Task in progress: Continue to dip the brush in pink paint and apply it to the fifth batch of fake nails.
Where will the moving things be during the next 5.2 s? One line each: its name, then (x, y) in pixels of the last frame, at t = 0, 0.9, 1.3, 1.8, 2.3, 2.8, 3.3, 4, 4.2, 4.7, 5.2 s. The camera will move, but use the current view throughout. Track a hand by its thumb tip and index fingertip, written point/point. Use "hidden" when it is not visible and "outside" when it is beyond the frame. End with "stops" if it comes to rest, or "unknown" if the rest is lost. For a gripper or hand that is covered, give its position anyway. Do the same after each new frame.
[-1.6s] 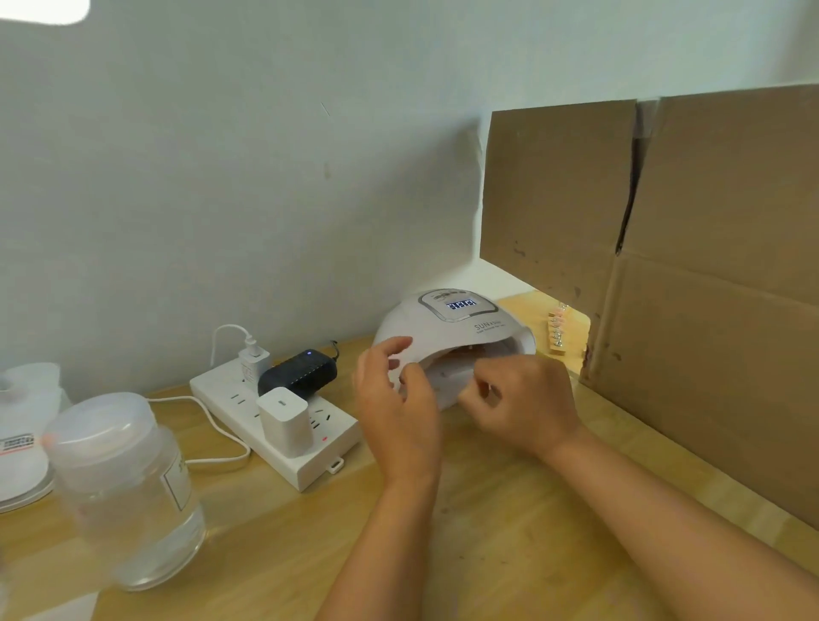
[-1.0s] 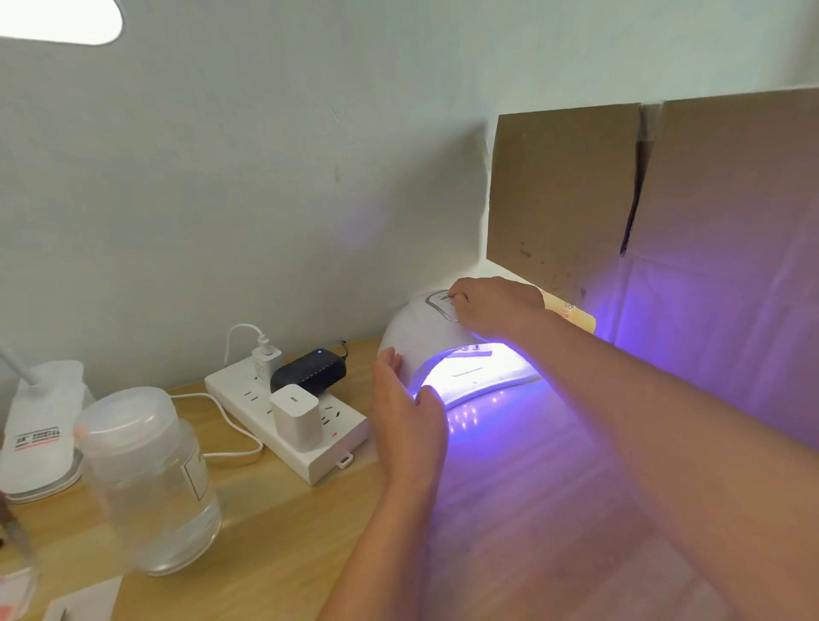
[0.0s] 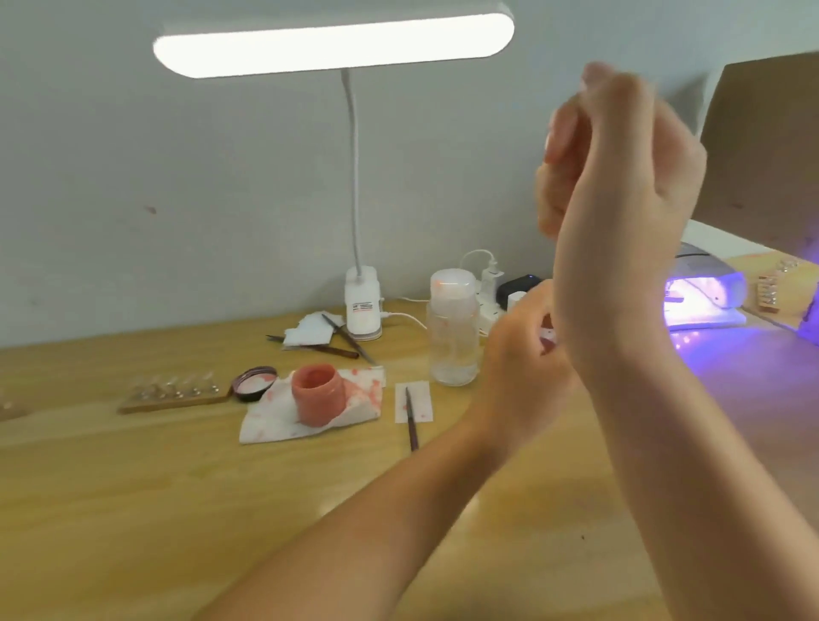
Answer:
brown-handled nail brush: (412, 429) (429, 476) (410, 317) (430, 329) (349, 314) (357, 302) (384, 310) (390, 419) (380, 464) (375, 461) (382, 453)
wooden nail holder strip: (175, 399) (158, 406) (126, 405) (296, 458) (305, 454) (305, 454) (309, 453) (311, 452) (307, 457) stops
fake nail on metal stand: (138, 391) (115, 399) (69, 402) (246, 445) (250, 448) (248, 446) (251, 445) (252, 451) (254, 454) (249, 463) (256, 462)
fake nail on metal stand: (157, 388) (140, 394) (105, 394) (288, 436) (292, 438) (295, 437) (300, 436) stops
left hand: (571, 328)/(593, 323) (170, 409)/(120, 361) (120, 407)/(110, 384) (307, 454)/(287, 434) (312, 457)/(291, 438) (309, 450)/(292, 437) (308, 452)/(292, 437) (295, 444)/(292, 446) (296, 444)/(294, 443) (300, 449)/(294, 447) (302, 450)/(298, 449)
right hand: (576, 79)/(571, 166) (393, 440)/(391, 430) (385, 319)/(343, 302) (414, 268)/(360, 332) (289, 318)/(328, 339) (308, 296)/(339, 325) (339, 289)/(362, 331) (321, 363)/(307, 399) (308, 416)/(297, 455) (311, 418)/(292, 453) (311, 406)/(301, 452)

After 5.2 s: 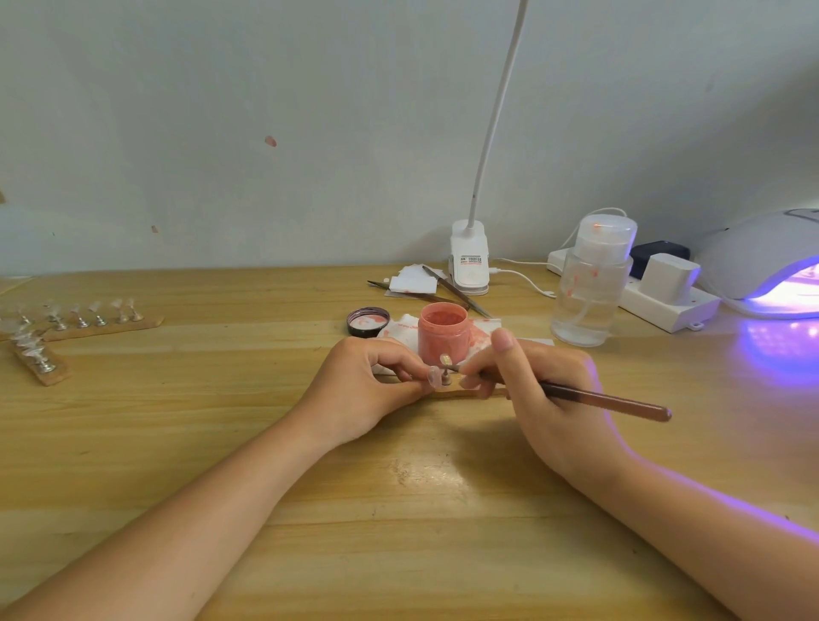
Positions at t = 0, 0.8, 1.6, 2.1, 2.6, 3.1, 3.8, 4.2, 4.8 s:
left hand: (438, 386)/(440, 383) (431, 386)/(440, 381) (427, 388)/(440, 381) (427, 387)/(440, 378) (429, 385)/(439, 377) (434, 384)/(443, 369) (433, 380)/(441, 369) (435, 370)/(431, 368) (439, 370)/(426, 370)
right hand: (487, 328)/(460, 381) (477, 337)/(453, 384) (476, 334)/(452, 388) (475, 337)/(450, 387) (470, 331)/(450, 377) (480, 333)/(456, 380) (492, 324)/(462, 386) (503, 324)/(474, 369) (468, 341)/(449, 382)

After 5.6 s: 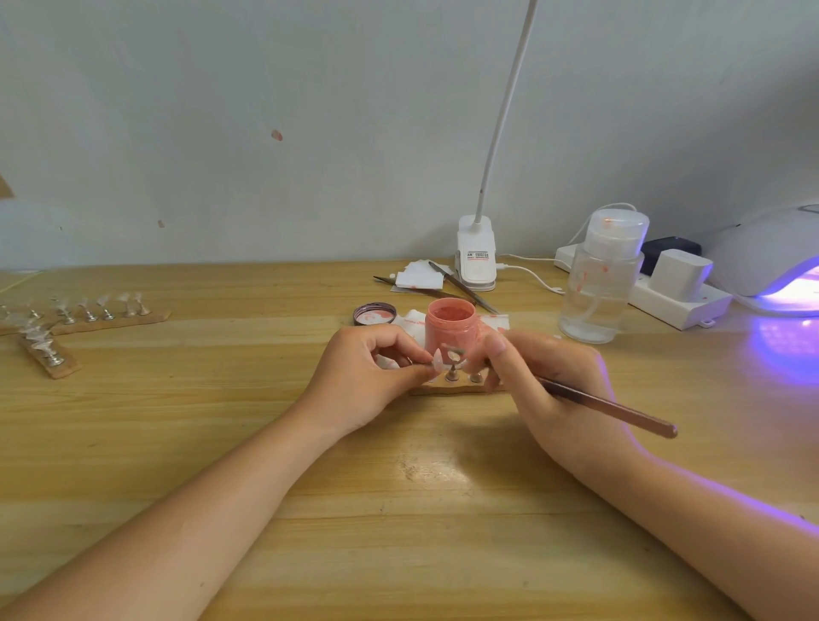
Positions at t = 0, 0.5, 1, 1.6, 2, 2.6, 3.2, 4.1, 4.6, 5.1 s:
brown-handled nail brush: (558, 389) (565, 389) (564, 390) (578, 387) (554, 388) (563, 386) (545, 396) (559, 401) (567, 390) (559, 385)
left hand: (445, 369)/(432, 366) (445, 371)/(435, 367) (443, 372)/(432, 368) (437, 362)/(440, 356) (440, 362)/(447, 354) (443, 362)/(445, 358) (440, 364)/(446, 357) (440, 364)/(447, 359) stops
right hand: (480, 334)/(460, 371) (491, 329)/(464, 375) (487, 332)/(462, 380) (505, 330)/(473, 375) (477, 329)/(457, 372) (485, 324)/(477, 332) (490, 340)/(461, 379) (501, 336)/(466, 390) (504, 327)/(470, 387) (498, 327)/(470, 387)

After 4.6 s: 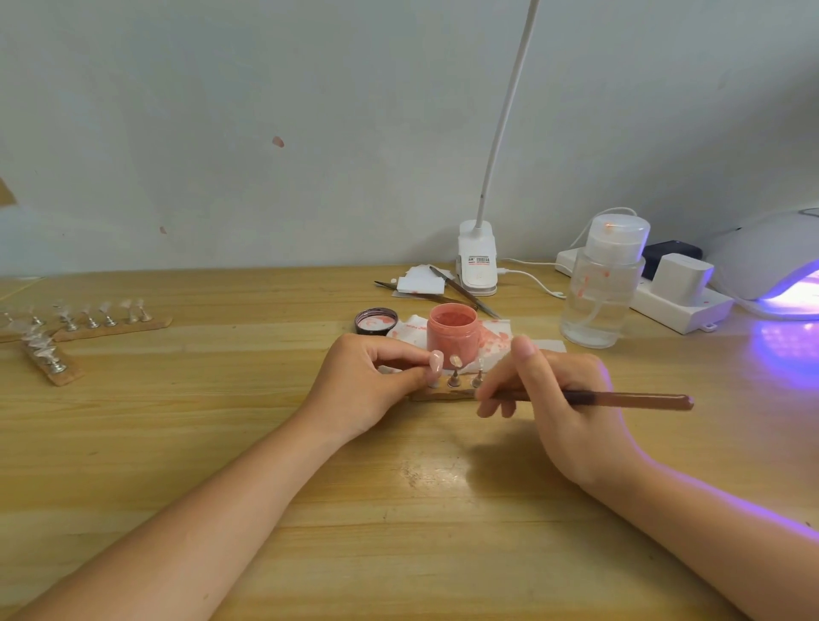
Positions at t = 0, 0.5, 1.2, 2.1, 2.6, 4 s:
brown-handled nail brush: (571, 397) (563, 392) (554, 396) (560, 400) (565, 400) (547, 391)
left hand: (444, 368)/(448, 366) (450, 374)/(446, 371) (444, 372)/(435, 372) (442, 371)/(434, 372) stops
right hand: (508, 334)/(474, 393) (501, 334)/(473, 393) (492, 342)/(464, 394) (487, 342)/(467, 394) (497, 336)/(468, 389) (487, 335)/(461, 382)

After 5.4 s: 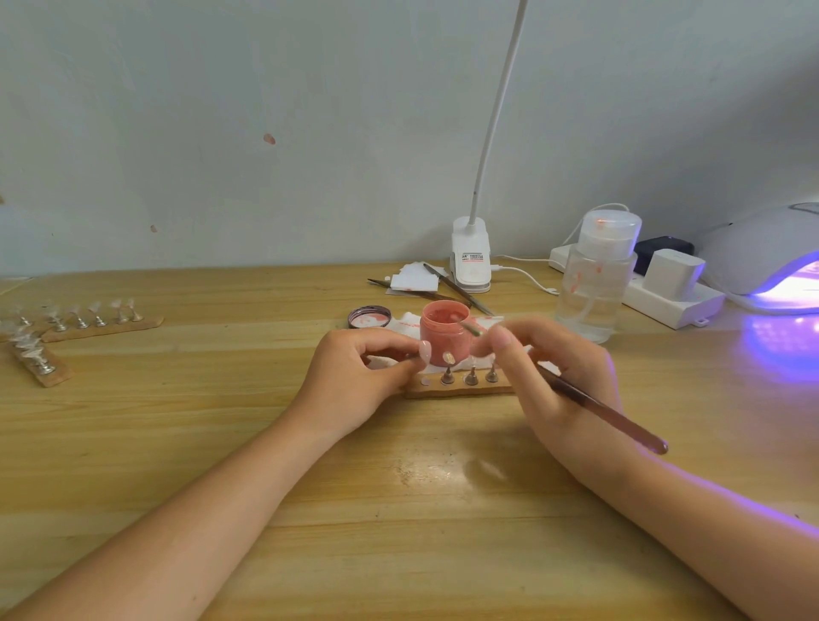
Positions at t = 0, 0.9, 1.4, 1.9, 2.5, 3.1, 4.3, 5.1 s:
brown-handled nail brush: (561, 385) (499, 373) (494, 378) (499, 384) (585, 328) (475, 260) (576, 288) (570, 366)
fake nail on metal stand: (424, 353) (425, 369) stops
fake nail on metal stand: (448, 369) (448, 369) (449, 370) (450, 360) (429, 339) stops
left hand: (428, 359)/(434, 352) (445, 377)/(435, 372) (450, 389)/(432, 374) (470, 375)/(460, 352) (434, 346)/(442, 329) (434, 345)/(441, 333) (426, 344)/(434, 329) (428, 343)/(434, 320)
right hand: (488, 329)/(473, 348) (446, 365)/(457, 347) (443, 368)/(449, 349) (439, 366)/(455, 345) (523, 283)/(492, 271) (422, 273)/(465, 283) (519, 246)/(490, 267) (501, 303)/(465, 359)

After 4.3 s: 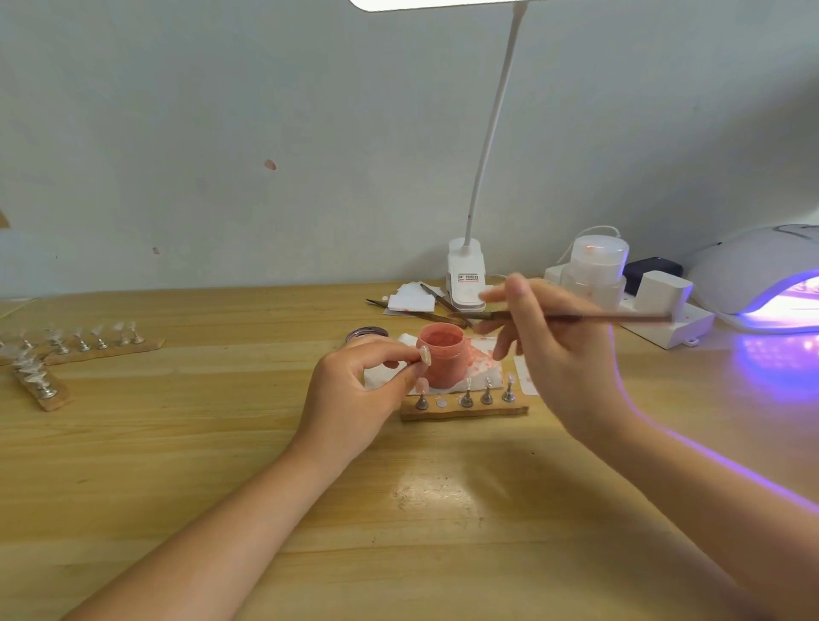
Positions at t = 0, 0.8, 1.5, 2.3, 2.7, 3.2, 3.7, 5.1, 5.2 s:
brown-handled nail brush: (563, 316) (559, 392) (544, 390) (559, 385) (543, 378) (545, 392) (548, 401) (533, 395) (556, 395)
right hand: (509, 276)/(482, 296) (493, 331)/(458, 384) (485, 332)/(455, 379) (489, 328)/(457, 381) (491, 318)/(453, 365) (491, 326)/(454, 362) (485, 335)/(449, 381) (473, 333)/(448, 378) (490, 333)/(455, 380)

